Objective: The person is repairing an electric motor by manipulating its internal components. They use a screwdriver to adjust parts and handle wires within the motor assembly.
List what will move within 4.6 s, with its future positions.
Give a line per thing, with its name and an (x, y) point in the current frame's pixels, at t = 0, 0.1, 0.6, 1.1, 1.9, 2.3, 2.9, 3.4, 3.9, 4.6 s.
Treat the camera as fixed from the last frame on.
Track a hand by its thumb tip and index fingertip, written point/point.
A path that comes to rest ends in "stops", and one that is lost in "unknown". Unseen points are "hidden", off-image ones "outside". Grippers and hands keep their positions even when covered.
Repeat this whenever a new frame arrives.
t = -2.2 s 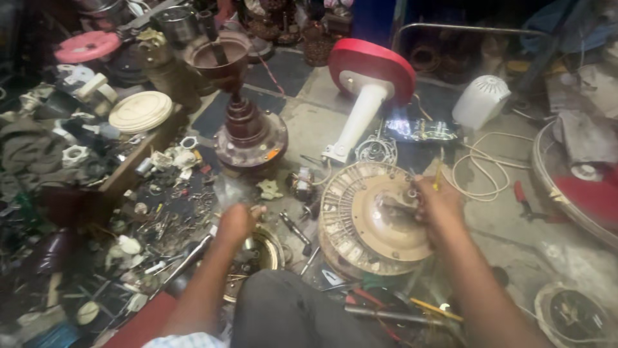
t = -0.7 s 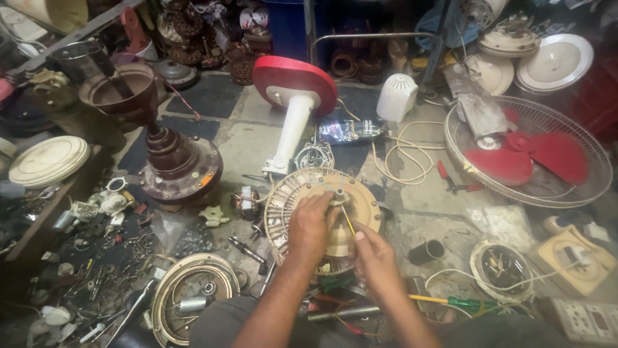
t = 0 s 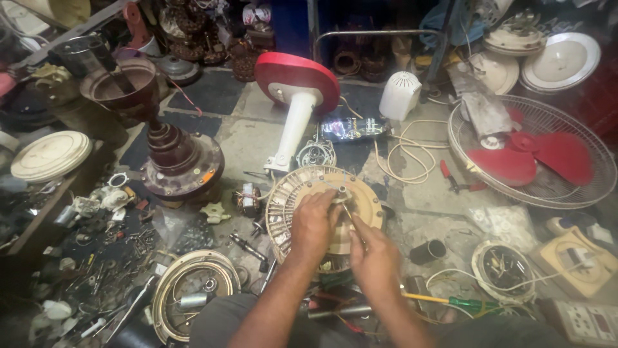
small yellow screwdriver: (354, 227) (354, 226) (357, 233) (353, 227) (353, 226) (360, 243) (353, 227) (365, 248) hidden hidden
long screwdriver with green handle and yellow shaft: (442, 301) (442, 301) (442, 301) (442, 301) (442, 301) (442, 301) (442, 301) (442, 301) (442, 301) (442, 341)
round beige ceiling fan motor: (340, 213) (339, 213) (336, 213) (336, 215) (335, 213) (334, 216) (336, 218) (335, 218) (336, 227) (336, 227)
small metal shaft collar bracket: (340, 197) (340, 198) (338, 197) (338, 197) (339, 196) (338, 198) (340, 199) (340, 199) (155, 308) hidden
left hand: (338, 209)/(336, 191) (337, 209)/(335, 192) (333, 212)/(325, 196) (332, 213)/(326, 198) (333, 211)/(326, 198) (332, 214)/(325, 201) (333, 214)/(327, 201) (337, 212)/(332, 199) (162, 316)/(144, 306) (253, 318)/(242, 283)
right hand: (354, 229)/(355, 213) (351, 234)/(355, 216) (363, 231)/(358, 227) (349, 236)/(355, 224) (355, 238)/(358, 225) (364, 236)/(354, 233) (357, 235)/(360, 227) (366, 236)/(354, 236) outside outside

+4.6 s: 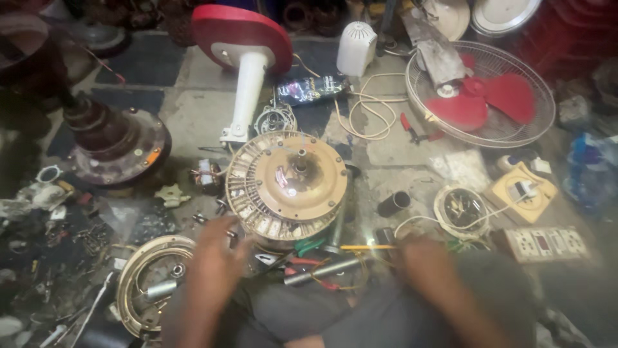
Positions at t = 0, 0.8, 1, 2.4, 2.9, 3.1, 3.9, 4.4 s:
long screwdriver with green handle and yellow shaft: (388, 247) (406, 237) (451, 235) hidden (451, 92) (416, 74) (404, 94) (380, 100)
round beige ceiling fan motor: (300, 178) (300, 178) (300, 178) (313, 163) (304, 165) (299, 162) (299, 165) (297, 167)
left hand: (248, 240)/(235, 218) (287, 229)/(285, 211) (322, 248)/(327, 231) (331, 198)/(336, 181) (334, 197)/(340, 186) (328, 195)/(336, 186) (332, 203)/(332, 197) (332, 204)/(327, 201)
right hand: (402, 257)/(399, 248) (463, 233)/(452, 212) (544, 216)/(528, 220) outside outside/(560, 3) outside outside (388, 14)/(393, 15)

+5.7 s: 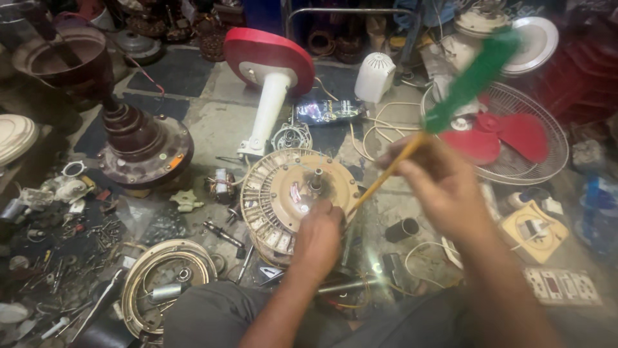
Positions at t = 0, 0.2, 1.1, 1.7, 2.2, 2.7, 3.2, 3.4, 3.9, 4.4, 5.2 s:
long screwdriver with green handle and yellow shaft: (417, 141) (477, 122) (261, 113) (253, 110) (264, 99) (344, 77) (346, 100) (355, 103) (393, 122) (401, 139) (410, 146)
round beige ceiling fan motor: (315, 193) (314, 191) (289, 190) (290, 188) (289, 188) (285, 183) (277, 180) (278, 182) (297, 186) (297, 180) (301, 179)
left hand: (333, 226)/(338, 221) (323, 212)/(321, 202) (251, 207)/(251, 177) (252, 191)/(251, 181) (252, 191)/(251, 182) (247, 184)/(240, 173) (221, 175)/(223, 168) (244, 183)/(246, 180) (263, 186)/(260, 191) (262, 176)/(260, 180) (263, 179)/(263, 185)
right hand: (402, 165)/(395, 147) (446, 144)/(444, 127) (249, 134)/(251, 122) (240, 138)/(242, 122) (259, 122)/(253, 112) (334, 82)/(336, 68) (361, 88)/(359, 88) (371, 90)/(370, 91) (413, 118)/(409, 117) (423, 126)/(417, 123) (430, 139)/(427, 137)

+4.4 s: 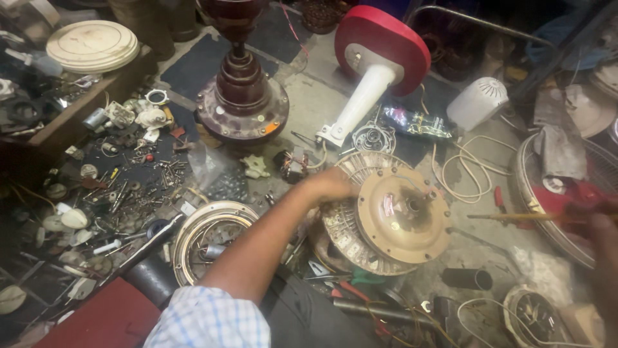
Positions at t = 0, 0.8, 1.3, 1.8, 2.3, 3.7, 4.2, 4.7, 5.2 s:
long screwdriver with green handle and yellow shaft: (550, 217) (549, 225) (574, 244) outside outside (525, 104) outside outside outside
round beige ceiling fan motor: (404, 215) (402, 212) (405, 214) (402, 218) (413, 222) (397, 212) (394, 211) (379, 206) (379, 206)
left hand: (361, 193)/(352, 194) (358, 195)/(351, 199) (362, 202)/(356, 204) (362, 210)/(359, 218) (396, 189)/(391, 178) (421, 171)/(432, 167) (436, 169)/(436, 162) (534, 231)/(523, 220) (497, 233)/(499, 224)
right hand: (596, 218)/(579, 207) (588, 231)/(575, 224) (607, 249)/(590, 238) outside outside (505, 123)/(505, 109) outside outside outside

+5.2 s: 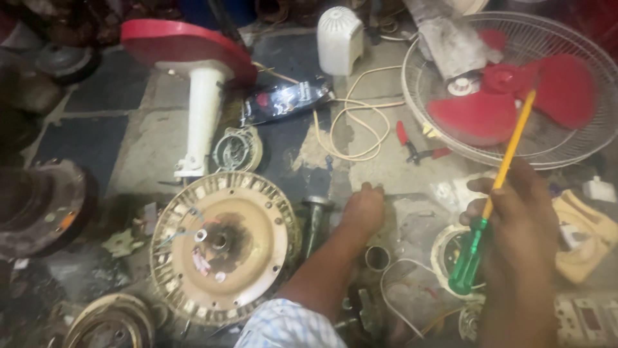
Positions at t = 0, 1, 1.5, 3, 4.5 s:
long screwdriver with green handle and yellow shaft: (493, 193) outside outside outside outside
round beige ceiling fan motor: (226, 247) (235, 244) (237, 238) (240, 240) (245, 231)
left hand: (377, 205)/(379, 191) (203, 268)/(199, 223) (206, 257)/(200, 214) (200, 254)/(197, 215) (201, 238)/(194, 213)
right hand: (498, 189)/(513, 159) outside outside outside outside

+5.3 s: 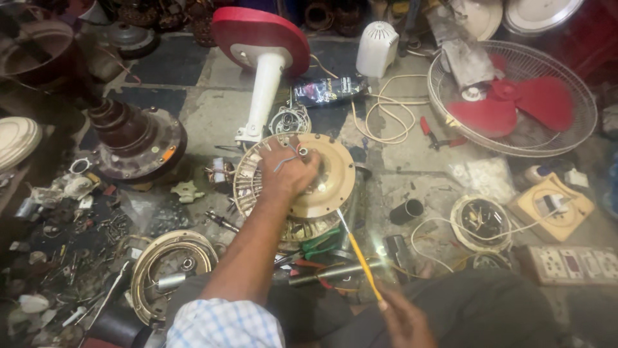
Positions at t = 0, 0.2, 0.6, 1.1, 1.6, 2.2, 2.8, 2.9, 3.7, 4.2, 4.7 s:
long screwdriver with green handle and yellow shaft: (377, 293) (378, 285) (392, 275) (436, 309) (420, 319) (499, 312) (478, 304) (476, 305) (466, 306) stops
round beige ceiling fan motor: (310, 176) (306, 173) (303, 167) (301, 173) (298, 173) (309, 183) (309, 184) (310, 184) stops
left hand: (315, 154)/(295, 142) (311, 149)/(291, 138) (309, 144)/(293, 131) (306, 148)/(286, 139) (301, 147)/(289, 140) (322, 161)/(296, 146) (309, 163)/(309, 151) (306, 165)/(310, 150) (325, 168)/(280, 137) (311, 174)/(303, 150) (315, 167)/(305, 160)
right hand: (382, 306)/(379, 287) (389, 296)/(385, 275) (400, 288)/(398, 268) (443, 335)/(456, 316) (422, 341)/(427, 331) (487, 318)/(492, 310) (483, 321)/(485, 314) (482, 326)/(482, 319) (471, 319)/(469, 315) (468, 316)/(462, 315) (473, 328)/(470, 324)

